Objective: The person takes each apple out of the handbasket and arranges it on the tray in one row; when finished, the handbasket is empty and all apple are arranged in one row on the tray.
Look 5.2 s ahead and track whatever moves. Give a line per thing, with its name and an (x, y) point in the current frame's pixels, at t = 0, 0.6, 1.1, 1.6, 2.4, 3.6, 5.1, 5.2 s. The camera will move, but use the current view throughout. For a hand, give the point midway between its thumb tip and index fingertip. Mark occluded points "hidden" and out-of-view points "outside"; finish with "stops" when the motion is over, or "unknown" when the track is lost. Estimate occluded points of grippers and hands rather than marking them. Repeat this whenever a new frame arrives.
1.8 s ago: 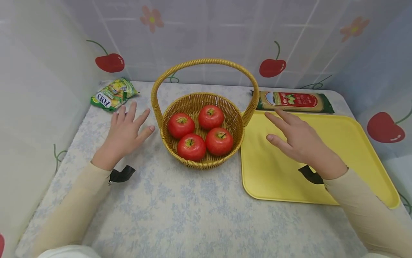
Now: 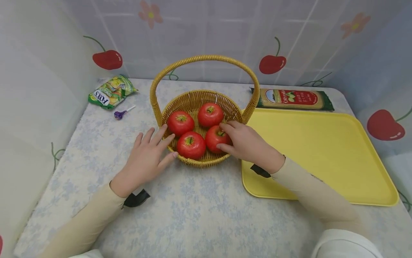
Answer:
right hand: (220, 137) (216, 138) (214, 138) (212, 141) (212, 138) (211, 141) (217, 137) (218, 137)

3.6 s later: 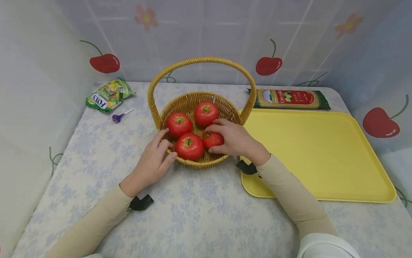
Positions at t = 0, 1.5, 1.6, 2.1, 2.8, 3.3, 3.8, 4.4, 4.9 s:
red apple: (215, 139) (219, 135) (222, 135) (232, 135) (255, 138) (267, 129) (264, 125) (260, 126) (259, 125)
right hand: (209, 142) (215, 138) (216, 138) (229, 140) (253, 141) (266, 128) (263, 124) (259, 125) (260, 126)

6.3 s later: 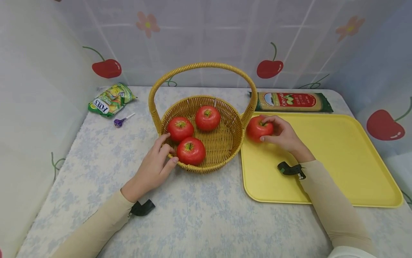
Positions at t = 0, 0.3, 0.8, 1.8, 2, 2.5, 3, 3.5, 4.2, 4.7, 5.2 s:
red apple: (191, 151) (191, 151) (191, 151) (191, 151) (191, 151) (191, 151) (191, 151) (191, 151) (191, 151) (191, 151) (203, 152)
right hand: (262, 130) (262, 129) (269, 119) (273, 119) (267, 124) (225, 137) (201, 146) (194, 147) (192, 154) (192, 154) (204, 154)

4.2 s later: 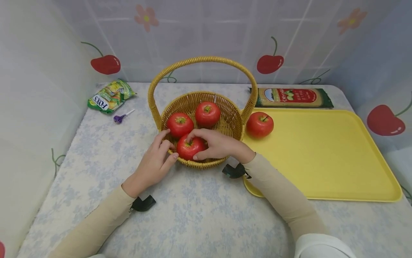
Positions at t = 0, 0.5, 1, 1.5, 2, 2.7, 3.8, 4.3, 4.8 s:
red apple: (191, 148) (192, 148) (203, 148) (200, 147) (201, 147) (201, 147) (218, 139) (243, 136) (278, 130)
right hand: (192, 151) (192, 151) (204, 150) (198, 152) (198, 151) (197, 152) (214, 144) (240, 142) (275, 136)

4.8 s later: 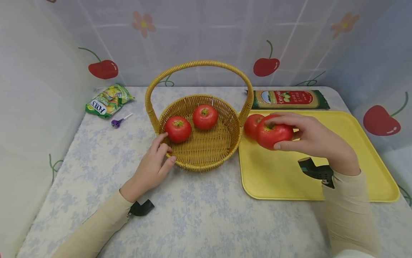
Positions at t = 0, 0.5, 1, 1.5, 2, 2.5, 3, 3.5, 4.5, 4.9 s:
red apple: (274, 132) (296, 124) (295, 124) (291, 124) (289, 125) stops
right hand: (272, 137) (298, 124) (295, 120) (291, 119) (289, 120) (291, 122) (291, 124) (291, 126) (294, 121) (296, 119)

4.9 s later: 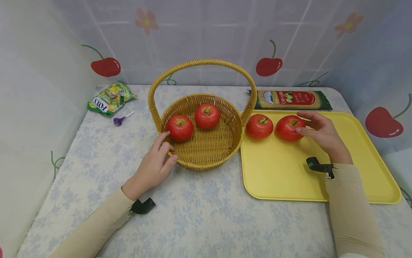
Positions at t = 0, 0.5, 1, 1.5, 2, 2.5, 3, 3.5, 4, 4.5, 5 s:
right hand: (298, 120) (305, 114) (301, 112) (265, 127) (232, 132) (214, 114) (205, 111) (204, 114) (196, 114) stops

